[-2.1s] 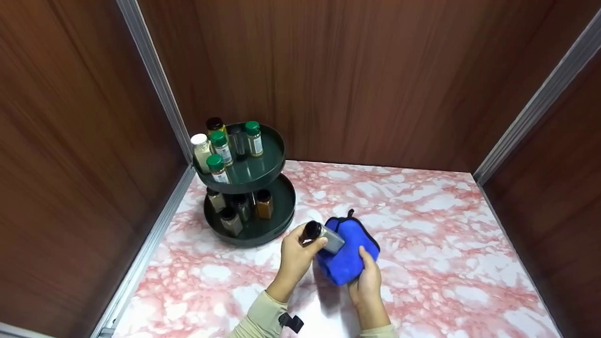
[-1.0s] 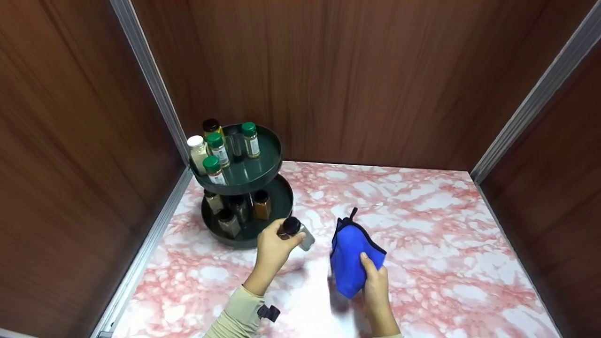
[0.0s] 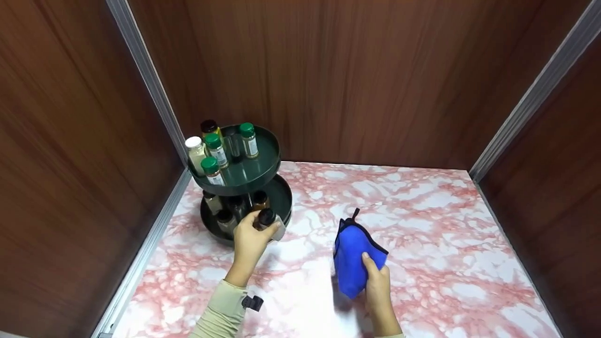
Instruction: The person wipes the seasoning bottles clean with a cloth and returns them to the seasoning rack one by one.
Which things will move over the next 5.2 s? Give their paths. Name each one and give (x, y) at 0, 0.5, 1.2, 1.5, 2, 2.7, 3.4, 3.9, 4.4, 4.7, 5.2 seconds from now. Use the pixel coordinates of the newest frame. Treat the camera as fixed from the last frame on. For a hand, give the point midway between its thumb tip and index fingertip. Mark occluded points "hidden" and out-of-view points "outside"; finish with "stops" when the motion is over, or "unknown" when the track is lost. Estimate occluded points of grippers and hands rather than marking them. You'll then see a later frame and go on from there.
black-capped glass jar of gray seasoning: (271, 224) (261, 221) (253, 218) stops
blue cloth with black trim: (357, 256) (359, 257) (360, 257) (360, 258) (361, 258) (361, 259) (362, 259) (363, 259) (365, 261) (368, 260) (378, 256)
left hand: (278, 214) (267, 211) (261, 210) stops
right hand: (367, 248) (369, 249) (370, 250) (371, 250) (371, 251) (372, 251) (372, 252) (374, 252) (377, 254) (380, 253) (389, 249)

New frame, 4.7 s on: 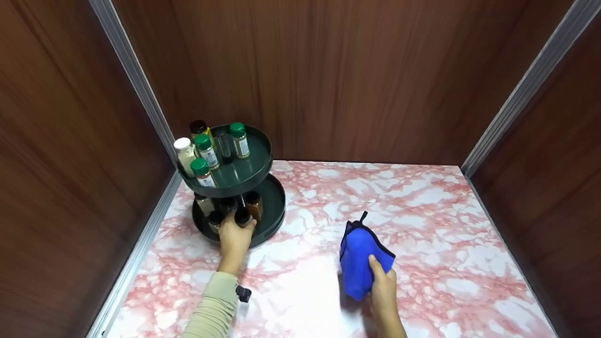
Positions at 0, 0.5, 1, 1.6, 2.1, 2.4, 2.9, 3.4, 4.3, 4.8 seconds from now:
blue cloth with black trim: (362, 258) (373, 254) (380, 248) (396, 242) (391, 243) (385, 243) (376, 245) (365, 247) (354, 249) (351, 248)
left hand: (252, 213) (250, 212) (248, 209) (248, 208) (256, 210) (261, 211) (271, 215) (287, 226) (293, 226) (296, 229)
right hand: (374, 251) (383, 247) (389, 241) (402, 235) (396, 235) (389, 235) (381, 237) (369, 239) (350, 251) (345, 253)

